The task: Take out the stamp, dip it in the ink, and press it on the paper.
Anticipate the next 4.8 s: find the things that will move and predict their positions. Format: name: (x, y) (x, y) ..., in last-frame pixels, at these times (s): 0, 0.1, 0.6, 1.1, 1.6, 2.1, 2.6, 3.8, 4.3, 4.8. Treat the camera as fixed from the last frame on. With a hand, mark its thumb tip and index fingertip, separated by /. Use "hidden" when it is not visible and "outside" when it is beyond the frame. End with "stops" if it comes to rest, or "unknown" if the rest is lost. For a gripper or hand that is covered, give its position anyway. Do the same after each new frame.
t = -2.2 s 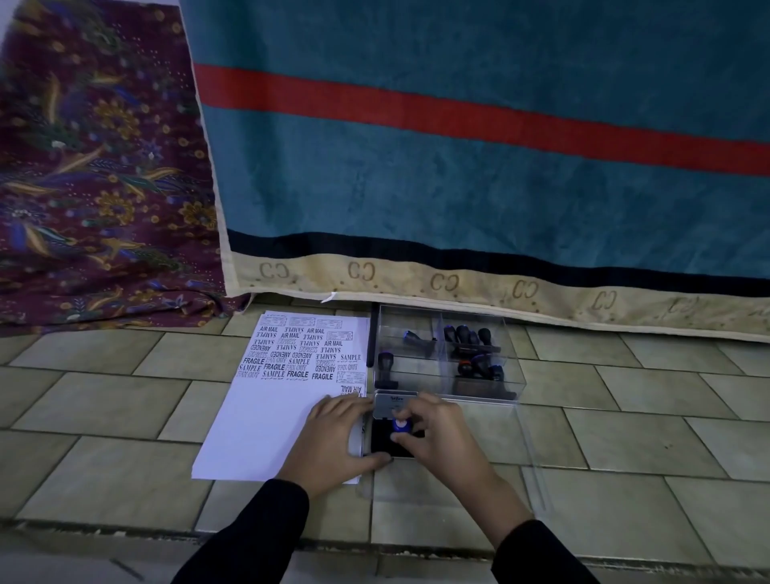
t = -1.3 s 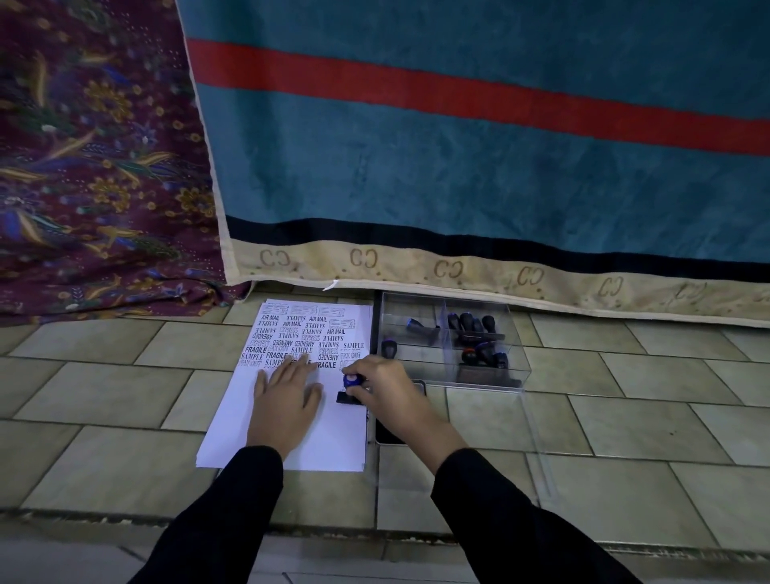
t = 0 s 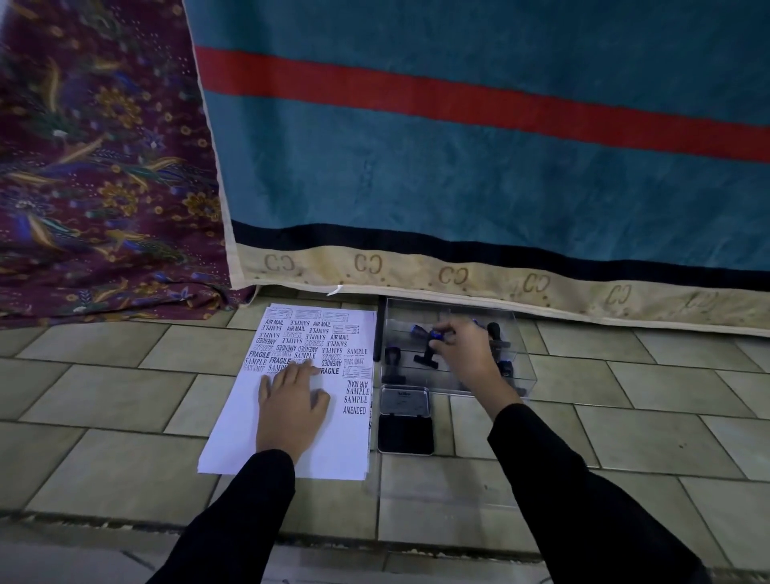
black stamp with dark blue cap (AMENDED): (430, 349) (427, 355) (420, 366) stops
black stamp with blue cap: (420, 332) (420, 332) (420, 332) (416, 327) (418, 329) (421, 313) (408, 422) (356, 406) stops
left hand: (316, 392)/(315, 373) (316, 392)/(316, 372) (317, 391)/(316, 371) (317, 390)/(319, 371) (317, 389)/(314, 368) (315, 383)/(317, 364) (381, 429)/(373, 390) (315, 390)/(315, 369) (314, 392)/(314, 370) (313, 392)/(313, 377)
right hand: (433, 339)/(436, 327) (426, 348)/(425, 338) (441, 328)/(429, 323) (421, 326)/(415, 331) (430, 325)/(413, 329) (421, 312)/(421, 298) (404, 421)/(397, 399) (359, 399)/(353, 385) (353, 402)/(348, 389) (356, 406)/(349, 388)

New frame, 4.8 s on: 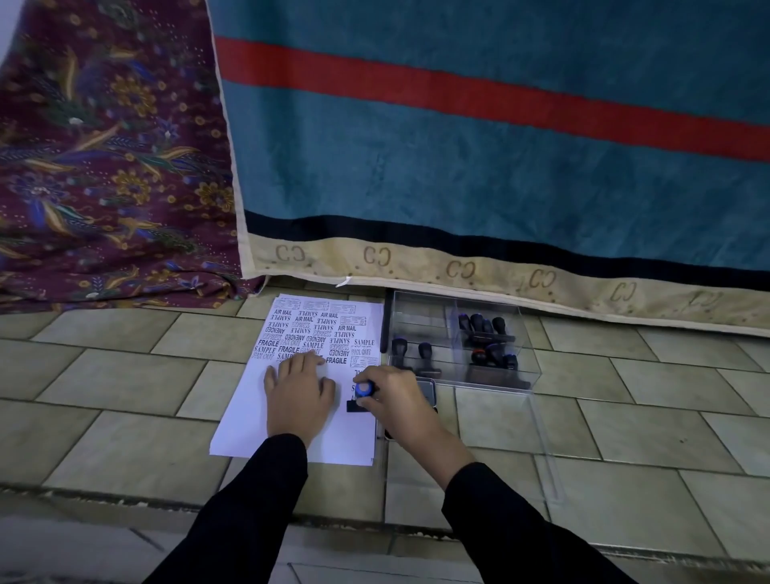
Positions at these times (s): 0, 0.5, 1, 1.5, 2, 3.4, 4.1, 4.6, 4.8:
black stamp with blue cap: (361, 397) (448, 339) (444, 345) (445, 357) stops
black stamp with light blue cap: (478, 324) (478, 324) (478, 324) (480, 320) (482, 317) (416, 410) (416, 407) (364, 401) (360, 405)
left hand: (321, 381)/(321, 366) (322, 381)/(321, 366) (321, 382)/(321, 366) (322, 382)/(323, 366) (323, 380)/(322, 365) (403, 439)/(395, 385) (333, 370)/(338, 353) (317, 378)/(319, 356) (316, 379)/(318, 356)
right hand: (364, 394)/(357, 377) (449, 330)/(451, 320) (455, 339)/(445, 335) (465, 322)/(456, 324) (481, 315)/(481, 314) (410, 408)/(410, 394) (410, 406)/(407, 385) (364, 396)/(361, 375) (361, 400)/(358, 384)

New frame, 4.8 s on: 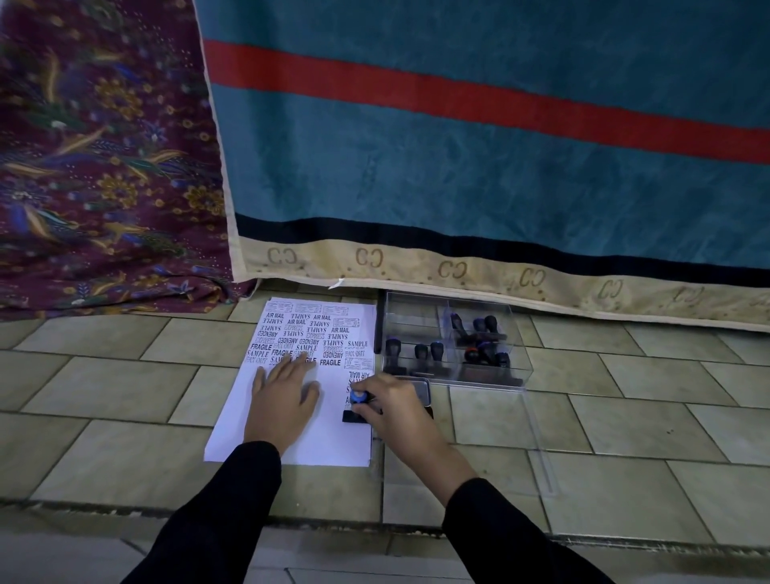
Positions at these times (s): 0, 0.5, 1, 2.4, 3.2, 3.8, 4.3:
black stamp with light blue cap: (356, 406) (356, 406) (364, 389) (402, 324) stops
black stamp with purple cap (SAMPLE): (458, 326) (458, 326) (458, 326) (453, 310) (465, 316) (418, 389) (408, 411)
left hand: (311, 381)/(312, 359) (313, 383)/(312, 364) (314, 385)/(313, 368) (313, 384)/(314, 367) (312, 383)/(317, 365) (389, 420)/(381, 376) (402, 440)/(389, 386)
right hand: (356, 401)/(353, 385) (356, 403)/(356, 391) (368, 387)/(369, 371) (460, 300)/(446, 297) (461, 312)/(469, 296) (412, 393)/(411, 372) (405, 412)/(399, 391)

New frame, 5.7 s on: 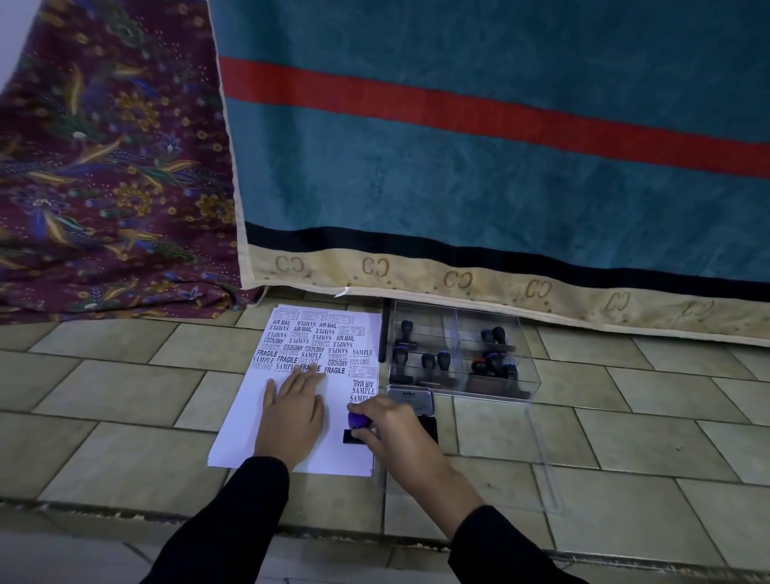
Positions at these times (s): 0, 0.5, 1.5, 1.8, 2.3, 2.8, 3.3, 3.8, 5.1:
black stamp with purple cap (SAMPLE): (357, 427) (358, 432) (434, 316) (427, 326) stops
black stamp with blue cap (FRAGILE): (487, 338) (487, 338) (487, 338) (487, 338) (488, 331) (473, 324) (441, 354) (414, 418) (360, 437)
left hand: (315, 397)/(323, 374) (317, 394)/(318, 384) (321, 388)/(321, 382) (321, 390)/(322, 382) (321, 389)/(322, 383) (321, 389)/(322, 383) (331, 383)/(328, 374) (403, 448)/(392, 392) (325, 397)/(322, 369)
right hand: (357, 423)/(349, 399) (357, 431)/(351, 415) (441, 320)/(437, 311) (433, 328)/(430, 331) (489, 330)/(490, 327) (474, 317)/(478, 309) (437, 354)/(436, 338) (413, 416)/(409, 399) (357, 431)/(357, 411)

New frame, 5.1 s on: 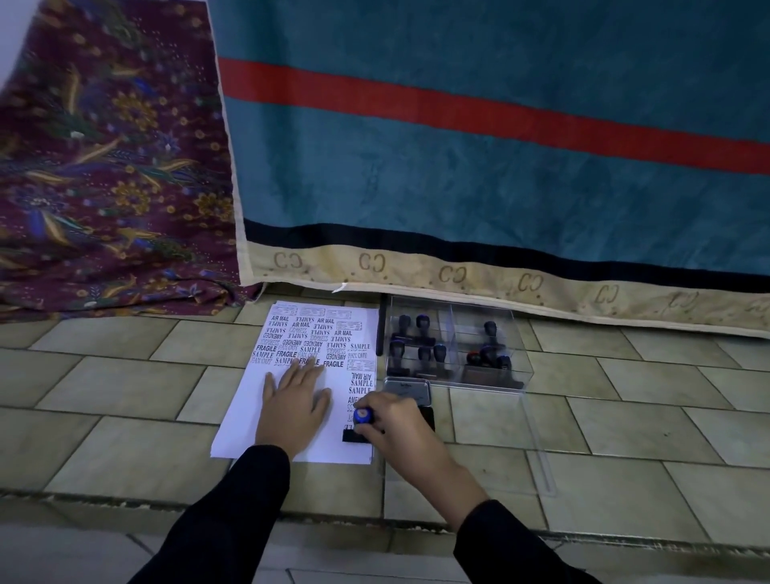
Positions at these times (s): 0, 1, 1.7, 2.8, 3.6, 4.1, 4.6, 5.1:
black stamp with blue cap (FRAGILE): (360, 425) (357, 422) (424, 314) (426, 324) stops
black stamp with violet cap: (491, 332) (491, 332) (491, 332) (489, 328) (423, 391) (415, 414) (414, 415) (361, 433)
left hand: (325, 389)/(321, 362) (320, 381)/(318, 373) (321, 379)/(321, 371) (322, 378)/(320, 371) (389, 420)/(381, 380) (399, 441)/(388, 387) (330, 380)/(328, 359) (321, 390)/(317, 361)
right hand: (356, 420)/(356, 401) (358, 415)/(357, 401) (425, 312)/(425, 303) (491, 324)/(489, 323) (417, 394)/(416, 373) (407, 414)/(407, 399) (408, 413)/(407, 397) (356, 429)/(359, 411)

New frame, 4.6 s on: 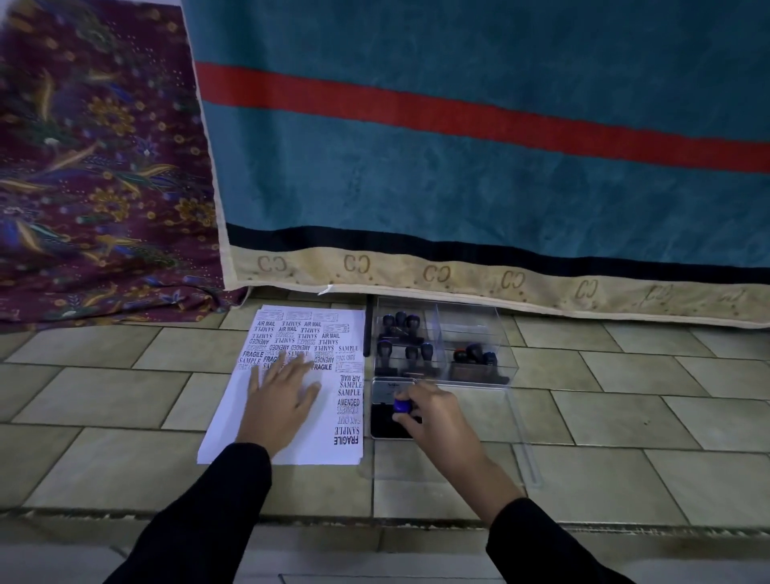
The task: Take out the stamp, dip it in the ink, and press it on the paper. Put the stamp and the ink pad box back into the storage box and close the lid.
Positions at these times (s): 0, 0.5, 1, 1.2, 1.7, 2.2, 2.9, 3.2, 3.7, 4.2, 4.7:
black stamp with violet cap: (401, 413) (348, 433) (343, 438) (341, 440) (348, 426) (426, 308) (420, 319) stops
left hand: (317, 382)/(315, 361) (308, 392)/(304, 364) (308, 392)/(305, 365) (308, 392)/(305, 368) (311, 388)/(303, 373) (313, 387)/(303, 372) (312, 387)/(304, 371) (312, 386)/(303, 372) (312, 386)/(304, 372) (320, 361)/(311, 346) (396, 437)/(371, 355)
right hand: (395, 412)/(394, 396) (344, 429)/(346, 411) (340, 432)/(341, 417) (340, 434)/(340, 422) (344, 424)/(344, 407) (422, 303)/(426, 297) (420, 314)/(422, 315) (416, 317)/(415, 318) (421, 318)/(418, 325) (423, 364)/(422, 359) (416, 386)/(418, 377)

